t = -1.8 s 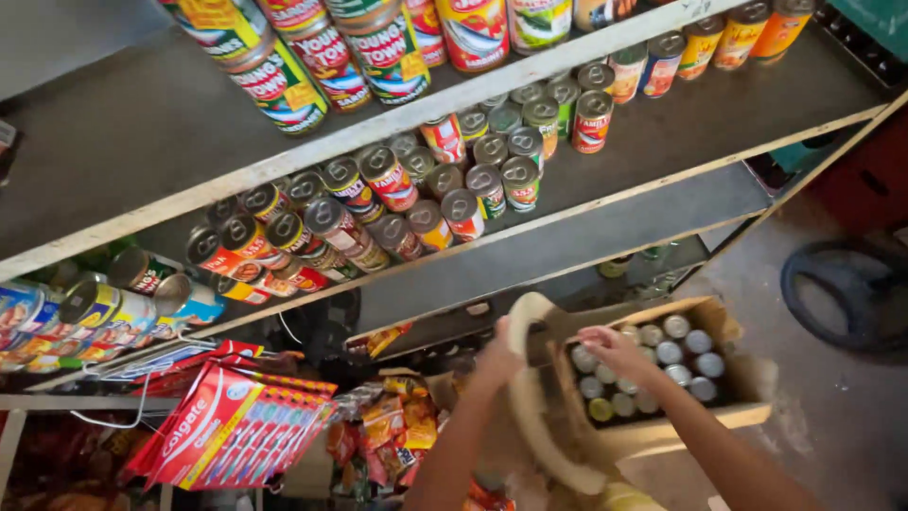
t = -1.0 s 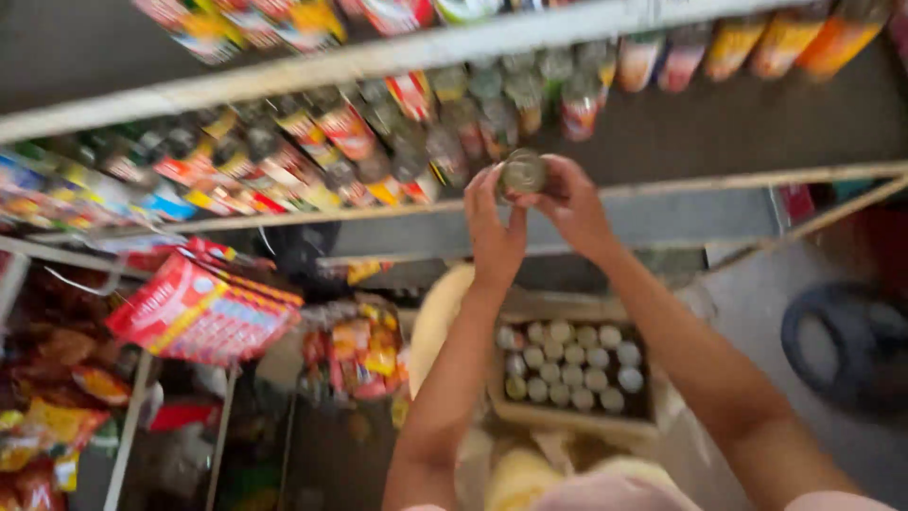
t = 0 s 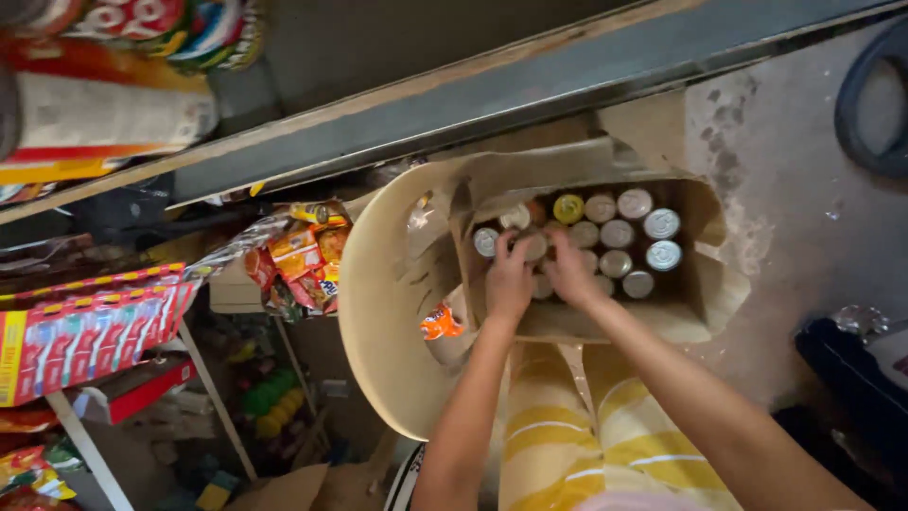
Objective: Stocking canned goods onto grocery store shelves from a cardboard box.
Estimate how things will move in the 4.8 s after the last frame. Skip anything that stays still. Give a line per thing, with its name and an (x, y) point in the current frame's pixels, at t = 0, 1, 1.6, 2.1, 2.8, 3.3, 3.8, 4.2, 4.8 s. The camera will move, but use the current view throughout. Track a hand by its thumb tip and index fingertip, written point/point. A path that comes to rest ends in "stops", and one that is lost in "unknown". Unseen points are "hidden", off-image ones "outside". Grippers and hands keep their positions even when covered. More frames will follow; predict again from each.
green and orange labeled can: (532, 247) (514, 257) stops
dark labeled can with silver lid: (195, 66) (195, 66) (207, 90) (206, 74) (250, 87) (425, 157) (587, 299) (537, 297) hidden
left hand: (528, 262)/(531, 238) (351, 247)/(323, 209) (124, 246)/outside (89, 234)/outside (138, 224)/(8, 162) (333, 332)/(225, 253) (596, 325)/(582, 286) (542, 313)/(530, 281) (511, 289)/(505, 270)
right hand: (548, 261)/(548, 228) (390, 206)/(370, 177) (128, 273)/outside (130, 188)/(46, 119) (181, 202)/(125, 107) (375, 276)/(374, 172) (599, 322)/(598, 286) (551, 303)/(542, 279) (541, 279)/(530, 267)

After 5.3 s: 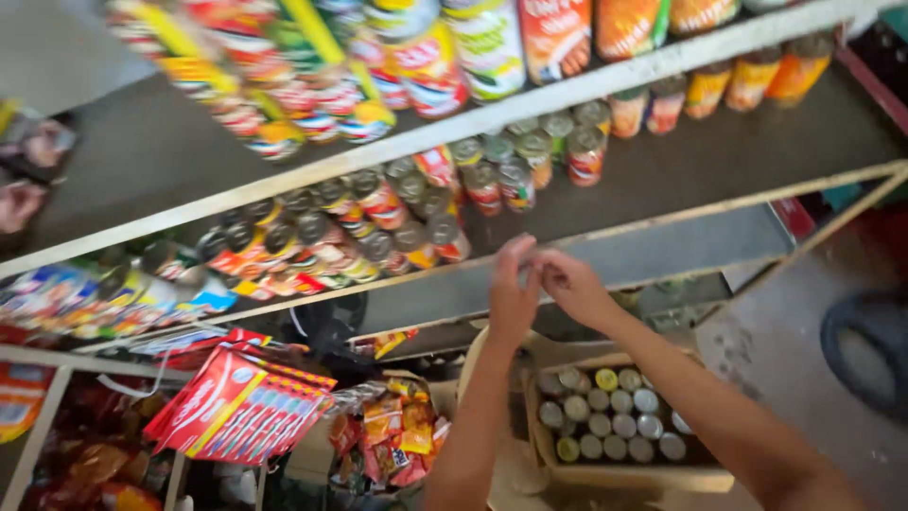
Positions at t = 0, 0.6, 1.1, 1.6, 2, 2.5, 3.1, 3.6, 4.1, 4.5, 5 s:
red and white labeled can: (448, 237) (447, 244) (595, 306) (629, 399) (595, 423) (583, 447) stops
yellow-orange labeled can: (414, 244) (414, 244) (414, 244) (414, 244) (414, 244) (414, 244) (438, 239) (475, 238) (645, 317) (661, 415) (627, 429)
left hand: (536, 264)/(530, 240) (427, 275)/(410, 246) (588, 324)/(583, 291) (643, 389)/(630, 357) (610, 408)/(595, 384) (568, 345)/(554, 316) (430, 272)/(404, 251) (470, 271)/(437, 246) (658, 335)/(647, 299) (677, 420)/(669, 382) (632, 428)/(631, 403)
right hand: (540, 278)/(533, 260) (436, 273)/(441, 229) (604, 326)/(606, 280) (643, 391)/(641, 360) (608, 409)/(602, 383) (567, 344)/(556, 330) (429, 260)/(427, 219) (474, 265)/(480, 227) (656, 337)/(662, 299) (673, 424)/(677, 392) (639, 422)/(638, 405)

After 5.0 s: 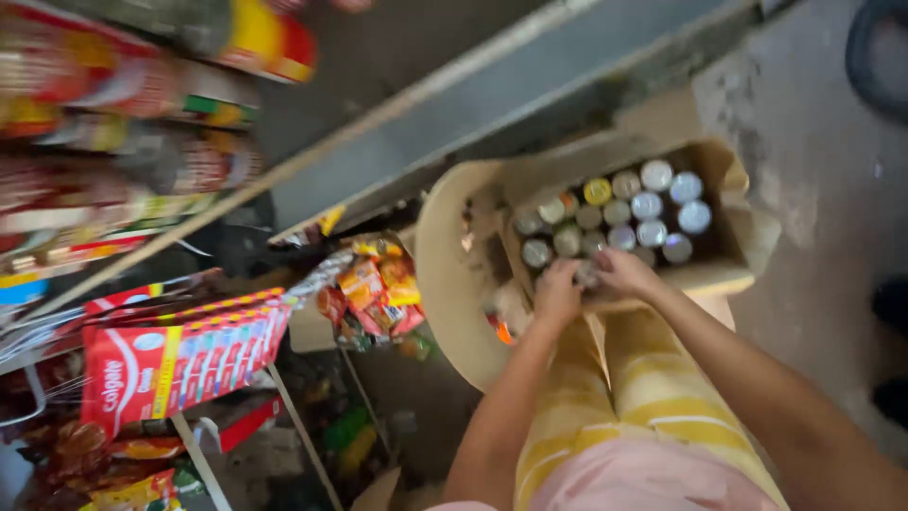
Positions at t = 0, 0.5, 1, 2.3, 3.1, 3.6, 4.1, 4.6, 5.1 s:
small can with dull pull-tab lid: hidden hidden (284, 153) (597, 221) (602, 256) hidden hidden hidden hidden
red sardine can: (209, 98) (209, 98) (209, 98) (209, 98) (209, 98) (209, 98) (209, 98) (200, 117) (297, 133)
left hand: (584, 286)/(581, 261) (510, 268)/(507, 248) (280, 192)/(254, 153) (586, 248)/(581, 205) (592, 265)/(596, 243) (572, 247)/(562, 227) (400, 196)/(381, 170) (223, 190)/(130, 182) (275, 214)/(176, 187)
right hand: (594, 272)/(593, 254) (518, 259)/(507, 245) (305, 163)/(290, 131) (602, 243)/(601, 194) (607, 271)/(604, 239) (573, 261)/(567, 242) (416, 195)/(393, 176) (223, 147)/(176, 94) (303, 203)/(280, 123)

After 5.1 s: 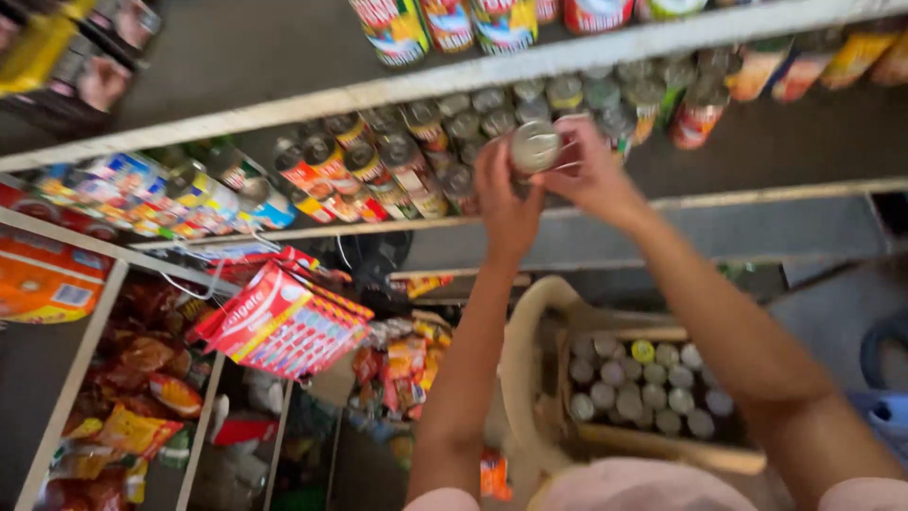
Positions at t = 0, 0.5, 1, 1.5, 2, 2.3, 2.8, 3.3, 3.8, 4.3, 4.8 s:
red sardine can: (535, 149) (682, 280) (659, 347) hidden hidden hidden hidden hidden hidden hidden hidden
maroon Young's Town can: (406, 163) (406, 163) (406, 163) (406, 163) (406, 163) (364, 179) (372, 197) (594, 245) (741, 369) (682, 384) hidden
left hand: (545, 171)/(507, 134) (684, 299)/(675, 260) (652, 356)/(656, 326) (633, 326)/(629, 304) (515, 236)/(501, 221) (392, 199)/(356, 190) (406, 198)/(353, 189) (609, 267)/(582, 230) (745, 386)/(737, 347) (671, 399)/(673, 364) (629, 329)/(616, 308)
right hand: (538, 181)/(553, 133) (667, 309)/(673, 279) (658, 365)/(659, 338) (630, 331)/(623, 308) (517, 240)/(513, 224) (417, 199)/(408, 175) (407, 206)/(403, 189) (614, 259)/(612, 240) (730, 388)/(736, 364) (680, 388)/(675, 382) (645, 340)/(639, 329)

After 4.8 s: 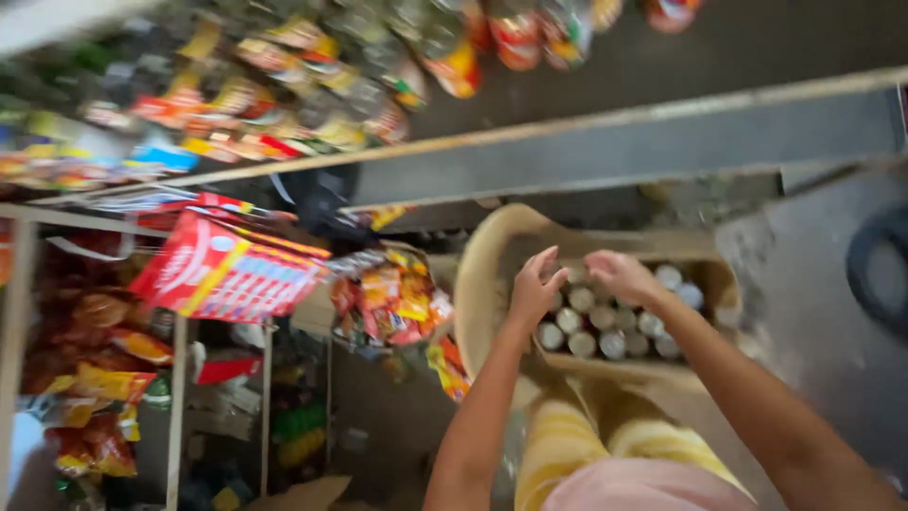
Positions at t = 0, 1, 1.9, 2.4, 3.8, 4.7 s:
black and yellow Family's can: hidden (296, 77) (571, 191) (659, 284) hidden hidden
maroon Young's Town can: (347, 116) (347, 116) (347, 116) (347, 116) (347, 116) (364, 142)
left hand: (568, 271)/(556, 248) (294, 125)/(264, 96) (574, 218)/(559, 164) (652, 299)/(649, 268) (361, 189)/(337, 164) (364, 177)/(311, 132)
right hand: (591, 276)/(587, 264) (352, 100)/(329, 48) (589, 214)/(603, 174) (660, 306)/(672, 277) (400, 168)/(387, 137) (378, 167)/(386, 121)

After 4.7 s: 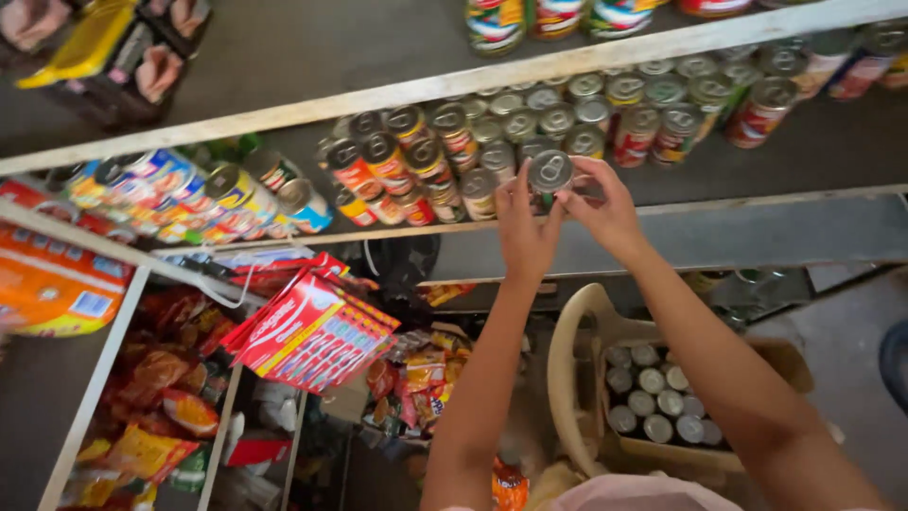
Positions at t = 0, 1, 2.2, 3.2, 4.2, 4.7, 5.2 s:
maroon Young's Town can: (549, 176) (789, 317) hidden hidden hidden hidden hidden
dark can with yellow rim: (428, 162) (428, 162) (428, 162) (548, 180) (751, 383) hidden hidden
left hand: (561, 198)/(525, 161) (783, 334)/(777, 301) (583, 249)/(572, 227) (561, 216)/(528, 172) (761, 377)/(768, 349) (751, 361)/(748, 335) (594, 271)/(581, 247)
right hand: (562, 195)/(572, 161) (789, 336)/(793, 308) (589, 256)/(576, 233) (573, 206)/(573, 162) (782, 382)/(786, 353) (741, 353)/(734, 336) (601, 268)/(589, 259)

